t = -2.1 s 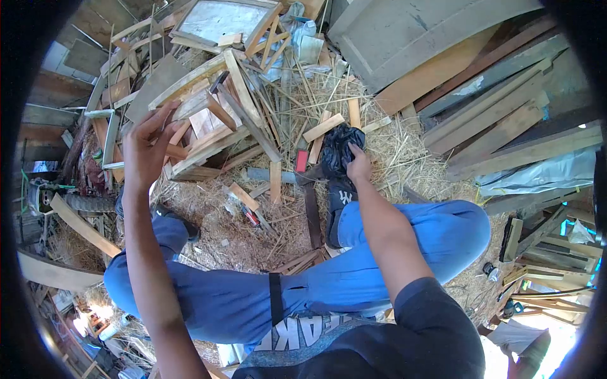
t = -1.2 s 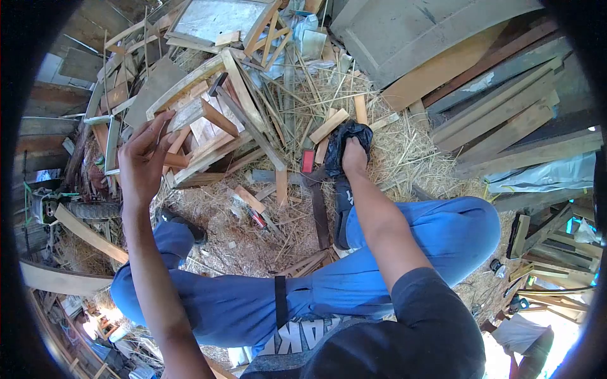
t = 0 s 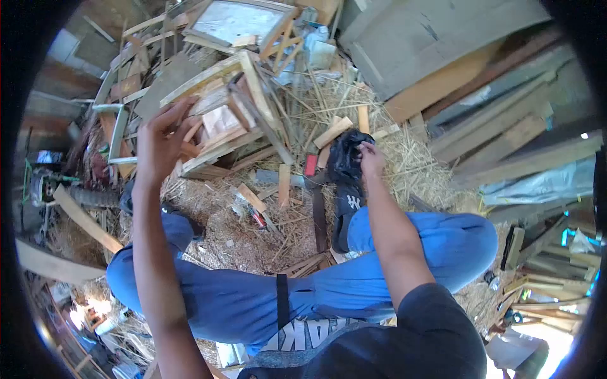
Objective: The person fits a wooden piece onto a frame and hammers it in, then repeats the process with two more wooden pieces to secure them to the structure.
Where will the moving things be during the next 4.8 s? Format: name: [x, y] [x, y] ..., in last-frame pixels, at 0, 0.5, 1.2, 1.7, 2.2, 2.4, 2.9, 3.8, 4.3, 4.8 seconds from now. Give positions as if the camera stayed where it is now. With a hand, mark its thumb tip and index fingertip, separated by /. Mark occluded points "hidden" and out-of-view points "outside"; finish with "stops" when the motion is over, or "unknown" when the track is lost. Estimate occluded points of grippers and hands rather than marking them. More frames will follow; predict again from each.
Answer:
right hand: [360, 143]/[361, 140] [289, 63]/[286, 58] [235, 72]/[230, 70] [226, 83]/[223, 76] [224, 85]/[220, 78] [223, 86]/[218, 79] [226, 85]/[220, 80] [221, 92]/[220, 87] stops

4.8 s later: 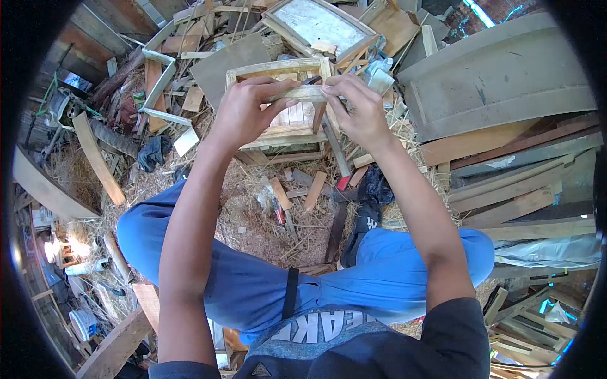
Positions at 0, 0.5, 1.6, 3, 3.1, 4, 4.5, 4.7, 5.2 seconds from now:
wooden-handled hammer: [331, 135] [331, 135] [327, 122] [391, 108] [391, 108] [378, 103] [375, 105] stops
left hand: [291, 101]/[296, 83] [293, 99]/[297, 81] [273, 106]/[317, 89] [269, 105]/[323, 92] stops
right hand: [327, 92]/[329, 87] [328, 92]/[327, 85] [325, 125]/[332, 116] [418, 140]/[408, 106] [418, 139]/[408, 106] [412, 142]/[401, 106] [412, 146]/[400, 108] [412, 144]/[401, 107] [407, 147]/[398, 111]

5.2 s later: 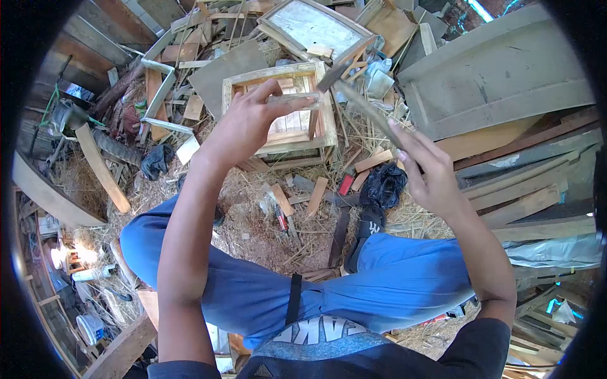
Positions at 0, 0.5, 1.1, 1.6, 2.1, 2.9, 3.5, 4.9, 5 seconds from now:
wooden-handled hammer: [370, 113] [368, 124] [367, 122] [365, 119] [382, 107] [373, 110] [365, 111] [392, 94] [381, 101]
left hand: [262, 116]/[313, 97] [263, 115]/[311, 97] [264, 115]/[311, 98] [262, 112]/[309, 97] [269, 108]/[302, 88] stops
right hand: [402, 153]/[390, 117] [401, 155]/[388, 125] [402, 152]/[388, 122] [399, 153]/[384, 120] [400, 145]/[397, 123] [402, 147]/[390, 111] [402, 148]/[385, 113] [405, 142]/[399, 101] [402, 148]/[392, 109]

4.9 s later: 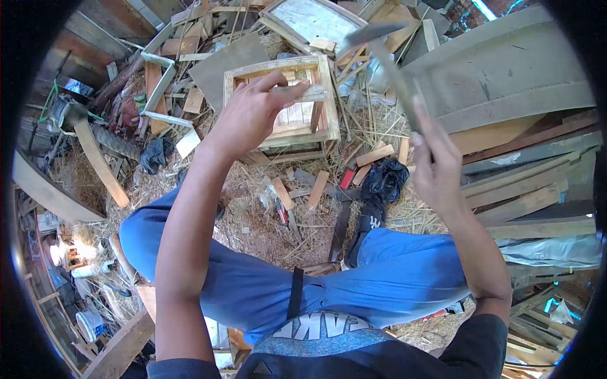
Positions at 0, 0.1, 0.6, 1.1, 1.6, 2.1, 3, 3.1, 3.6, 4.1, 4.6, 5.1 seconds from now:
wooden-handled hammer: [398, 87] [387, 95] [375, 96] [385, 96] [372, 91] [360, 111] [398, 87] [363, 109] [413, 78] [376, 82] [403, 77] [371, 53]
small wooden frame with pale crosspiece: [300, 94] [299, 94] [298, 92] [298, 94] [298, 93] [298, 94] [296, 93] [297, 92] [294, 92] [293, 92] [284, 85] [293, 77]
left hand: [272, 101]/[306, 83] [272, 102]/[306, 83] [274, 100]/[304, 83] [272, 101]/[305, 82] [276, 100]/[303, 84] [277, 100]/[302, 84] [268, 101]/[302, 82] [276, 98]/[301, 82] [274, 99]/[300, 80] [271, 97]/[297, 79] [269, 92]/[283, 70] [276, 92]/[291, 60]
right hand: [410, 136]/[406, 94] [407, 142]/[399, 102] [408, 139]/[394, 103] [410, 141]/[398, 100] [405, 137]/[389, 97] [404, 142]/[394, 101] [421, 133]/[429, 90] [403, 150]/[379, 114] [419, 128]/[423, 87] [404, 132]/[391, 91] [398, 108]/[400, 97] [342, 99]/[363, 76]

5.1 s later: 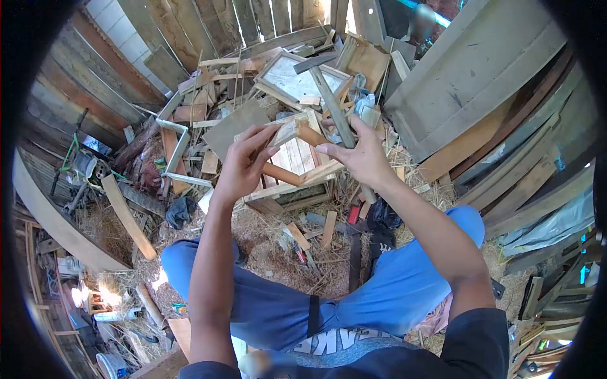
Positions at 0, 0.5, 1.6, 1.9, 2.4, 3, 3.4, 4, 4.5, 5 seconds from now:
wooden-handled hammer: [333, 106] [316, 112] [310, 121] [307, 123] [335, 168] [333, 177] [336, 170] [348, 165] [339, 170] [334, 178]
small wooden frame with pale crosspiece: [283, 135] [281, 138] [280, 143] [280, 142] [282, 153] [293, 155] stops
left hand: [273, 148]/[280, 124] [275, 149]/[278, 127] [288, 151]/[282, 129] [289, 150]/[278, 127] [287, 163]/[277, 143] [300, 162]/[293, 143] [306, 160]/[294, 145] [306, 161]/[295, 146] [305, 157]/[294, 145] [302, 157]/[291, 144]
right hand: [319, 145]/[332, 124] [316, 153]/[326, 132] [313, 158]/[318, 140] [309, 153]/[315, 134] [342, 191]/[341, 184] [343, 200]/[342, 190] [345, 196]/[346, 178] [349, 194]/[350, 178] [343, 194]/[338, 183] [345, 189]/[334, 193]

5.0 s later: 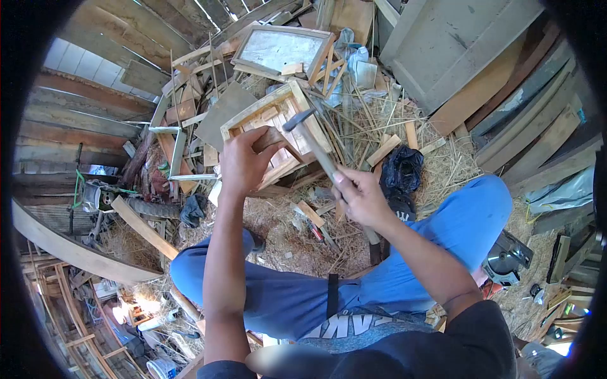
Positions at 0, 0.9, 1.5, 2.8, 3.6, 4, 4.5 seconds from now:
wooden-handled hammer: [322, 158] [322, 160] [302, 128] [293, 132] stops
left hand: [281, 141]/[267, 128] [283, 141]/[269, 135] [283, 155]/[272, 138] [283, 150]/[270, 133] [289, 146]/[274, 132] [289, 148]/[272, 135] [288, 141]/[270, 134]
right hand: [335, 170]/[325, 175] [342, 165]/[333, 170] [294, 151]/[294, 130] [282, 156]/[285, 145] [284, 154]/[287, 142] stops

